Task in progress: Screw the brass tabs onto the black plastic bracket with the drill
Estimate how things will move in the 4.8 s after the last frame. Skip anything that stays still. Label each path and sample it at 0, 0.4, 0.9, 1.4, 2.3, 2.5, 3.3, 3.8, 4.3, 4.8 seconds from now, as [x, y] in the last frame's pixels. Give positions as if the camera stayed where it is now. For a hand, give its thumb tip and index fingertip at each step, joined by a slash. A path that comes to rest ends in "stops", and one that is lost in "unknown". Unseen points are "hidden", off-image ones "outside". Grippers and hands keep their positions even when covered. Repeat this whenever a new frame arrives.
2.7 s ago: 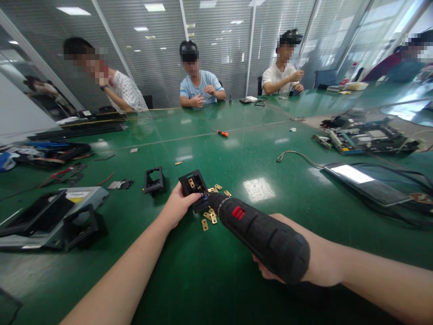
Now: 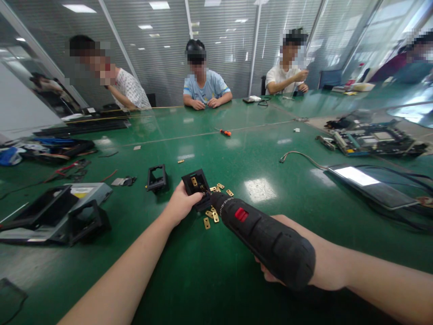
right hand: [272, 295]/[257, 259] [269, 289]/[259, 259] [265, 292]/[256, 258] [266, 292]/[256, 257] [266, 283]/[260, 255] [268, 287]/[259, 258] [264, 289]/[259, 257] [265, 287]/[258, 257] [264, 283]/[260, 258] [264, 291]/[256, 256]

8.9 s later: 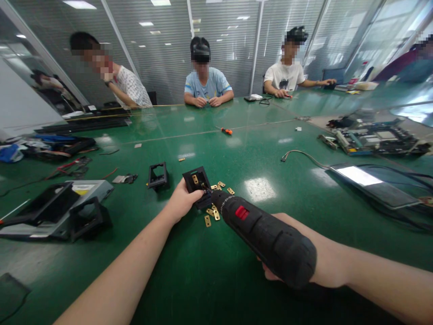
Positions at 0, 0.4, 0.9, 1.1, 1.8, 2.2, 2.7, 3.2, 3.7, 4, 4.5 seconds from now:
right hand: [273, 291]/[260, 257] [273, 291]/[261, 257] [271, 288]/[258, 256] [273, 289]/[262, 258] [267, 284]/[259, 257] [267, 286]/[259, 257] [269, 287]/[259, 258] [269, 286]/[261, 260] [265, 291]/[257, 258] stops

